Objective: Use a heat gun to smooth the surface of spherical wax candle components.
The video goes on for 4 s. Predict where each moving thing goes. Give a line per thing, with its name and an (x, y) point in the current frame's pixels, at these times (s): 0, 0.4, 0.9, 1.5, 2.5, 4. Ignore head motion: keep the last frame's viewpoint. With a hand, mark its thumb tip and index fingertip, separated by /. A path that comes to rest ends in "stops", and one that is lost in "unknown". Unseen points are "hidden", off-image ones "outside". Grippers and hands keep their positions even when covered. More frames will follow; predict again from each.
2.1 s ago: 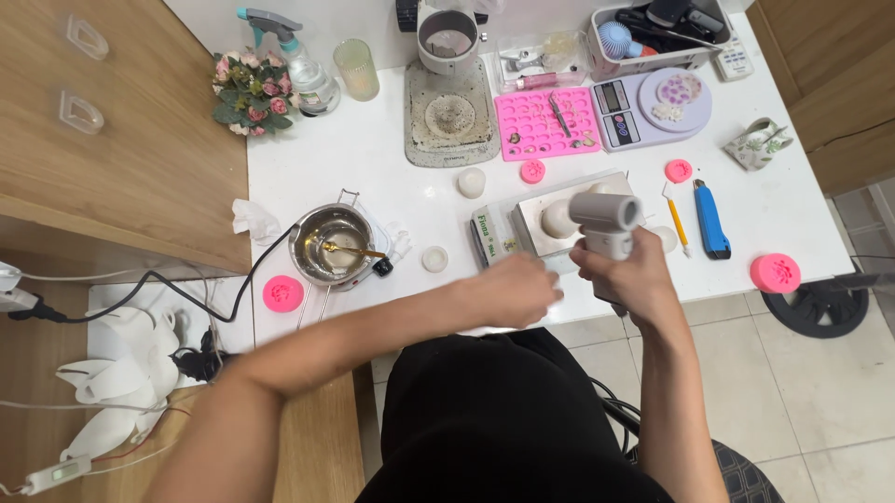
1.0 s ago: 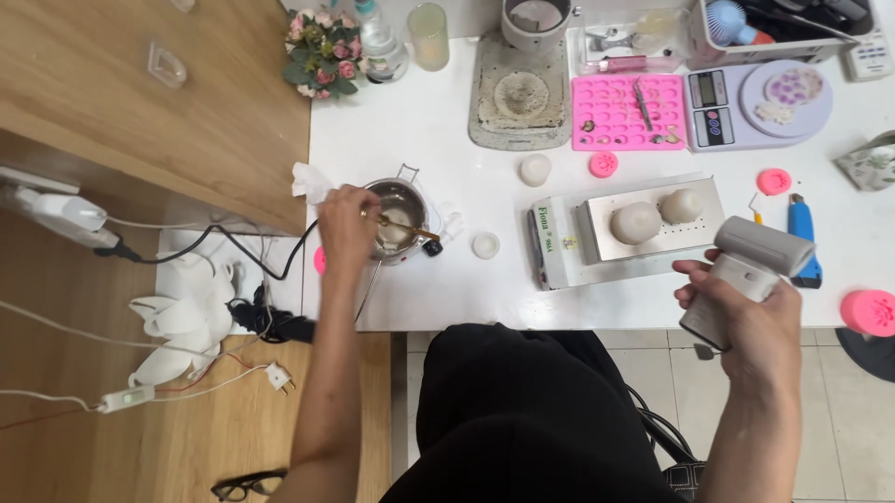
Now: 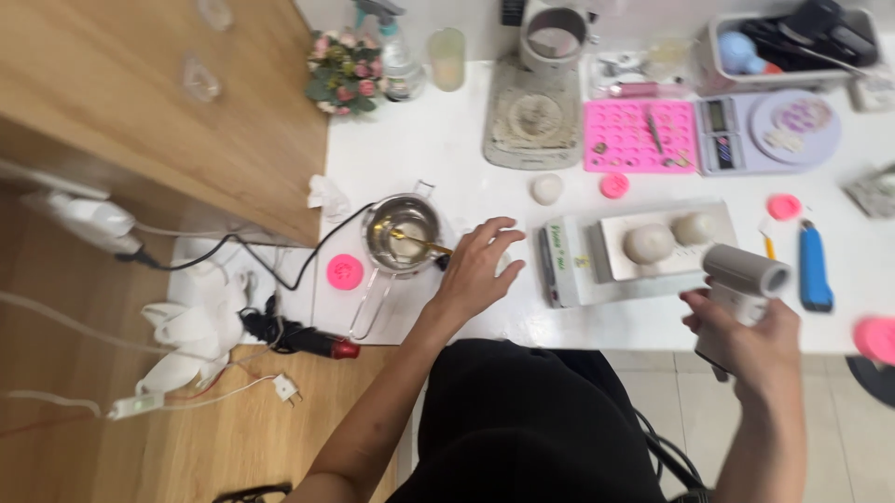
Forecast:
grey handheld heat gun: (737, 293) (744, 325) (722, 304) (695, 280) (710, 289) (721, 277)
left hand: (518, 266)/(520, 242) (654, 263)/(675, 220) (658, 267)/(658, 206) (437, 271)/(444, 271) (634, 266)/(634, 223) (660, 271)/(661, 218)
right hand: (695, 296)/(711, 278) (704, 324)/(720, 313) (685, 308)/(699, 299) (659, 291)/(672, 276) (676, 298)/(690, 290) (693, 294)/(709, 274)

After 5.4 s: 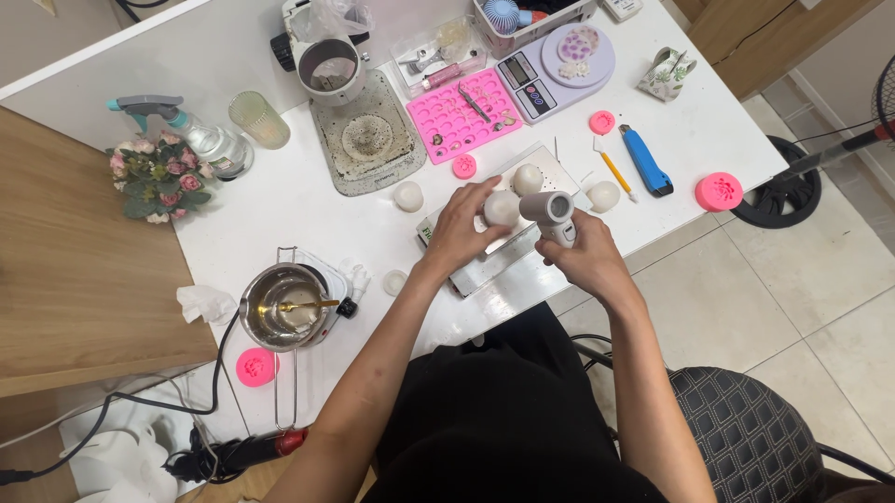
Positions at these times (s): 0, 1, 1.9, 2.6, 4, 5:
grey handheld heat gun: (552, 219) (552, 218) (550, 217) (548, 216) (557, 217) (471, 257)
left hand: (511, 233)/(502, 177) (496, 211)/(503, 181) (498, 187)/(500, 191) (495, 186)/(490, 209) (516, 229)/(481, 183) (452, 245)/(491, 252)
right hand: (538, 245)/(544, 224) (538, 245)/(544, 225) (537, 243)/(545, 222) (536, 244)/(544, 226) (544, 244)/(552, 233) (501, 175)/(488, 177)

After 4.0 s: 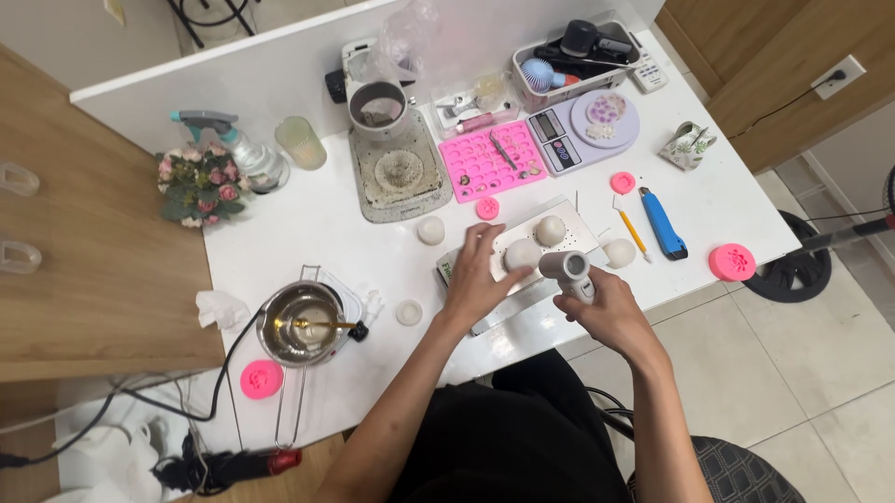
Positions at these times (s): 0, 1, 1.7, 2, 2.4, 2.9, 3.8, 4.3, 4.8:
grey handheld heat gun: (571, 275) (484, 303) (485, 287) (483, 289) (485, 292) (492, 278) (480, 283) (479, 285) (494, 278)
left hand: (530, 281)/(501, 233) (468, 290)/(504, 300) (476, 268)/(501, 296) (477, 271)/(500, 297) (477, 271)/(500, 301) (494, 263)/(502, 288) (478, 267)/(491, 291) (477, 268)/(491, 290) (497, 263)/(507, 284)
right hand: (556, 300)/(564, 290) (521, 229)/(509, 229) (525, 272)/(515, 249) (521, 282)/(514, 251) (524, 280)/(520, 248) (507, 295)/(522, 245) (513, 285)/(510, 253) stops

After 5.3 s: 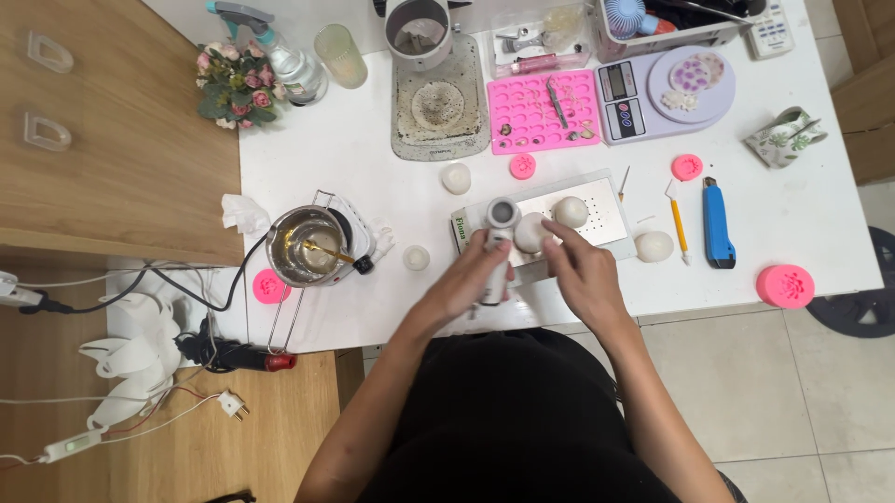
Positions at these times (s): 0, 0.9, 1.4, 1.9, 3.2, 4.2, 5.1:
grey handheld heat gun: (498, 240) (575, 262) (565, 264) stops
left hand: (506, 241)/(512, 246) (523, 258)/(533, 202) (540, 264)/(524, 206) (516, 248)/(531, 205) (513, 258)/(535, 216) (517, 273)/(538, 225) (510, 270)/(535, 219)
right hand: (542, 246)/(541, 225) (552, 272)/(558, 269) (538, 269)/(552, 267) (534, 268)/(552, 268) (537, 267)/(551, 270) (537, 272)/(552, 277) (537, 273)/(554, 278)

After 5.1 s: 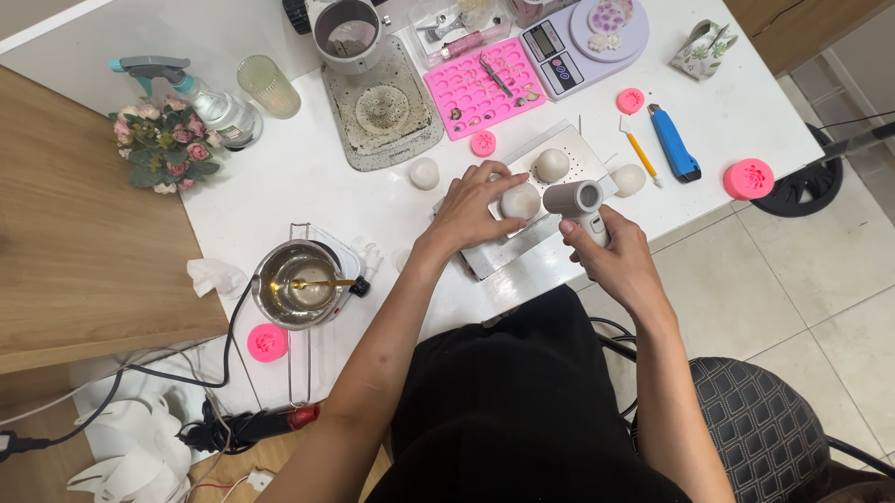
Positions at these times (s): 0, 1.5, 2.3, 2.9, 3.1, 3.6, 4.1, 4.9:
left hand: (521, 236)/(527, 180) (535, 229)/(535, 189) (537, 226)/(521, 172) (531, 227)/(527, 178) (536, 227)/(524, 172) (537, 226)/(530, 184) (527, 225)/(528, 189) (612, 311)/(598, 308)
right hand: (560, 222)/(570, 225) (562, 225)/(572, 224) (563, 226)/(574, 226) (561, 228)/(572, 229) (562, 228)/(572, 228) (560, 229)/(572, 230) (562, 233)/(572, 231) (559, 251)/(559, 224)

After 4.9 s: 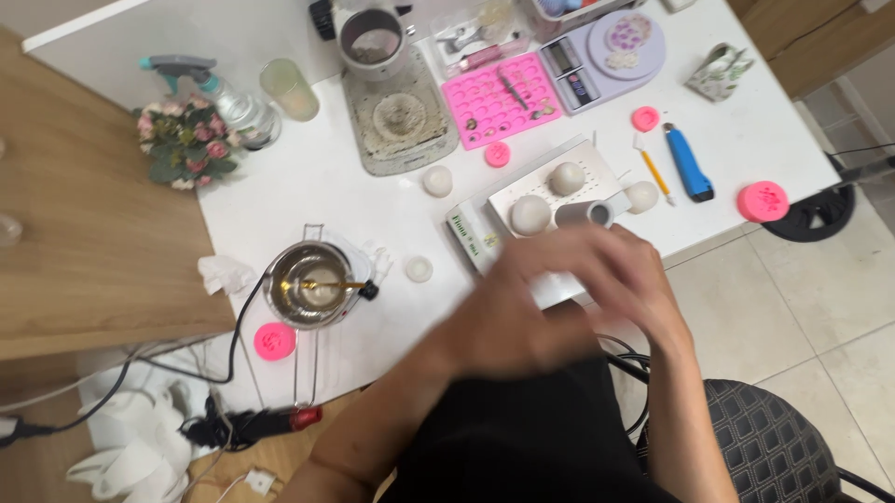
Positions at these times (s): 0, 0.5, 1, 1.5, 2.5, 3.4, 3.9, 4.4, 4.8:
grey handheld heat gun: (585, 217) (601, 228) (605, 233) (600, 224) stops
right hand: (573, 265)/(574, 238) (583, 246)/(590, 252) (588, 253)/(597, 247) (581, 240)/(587, 243) stops

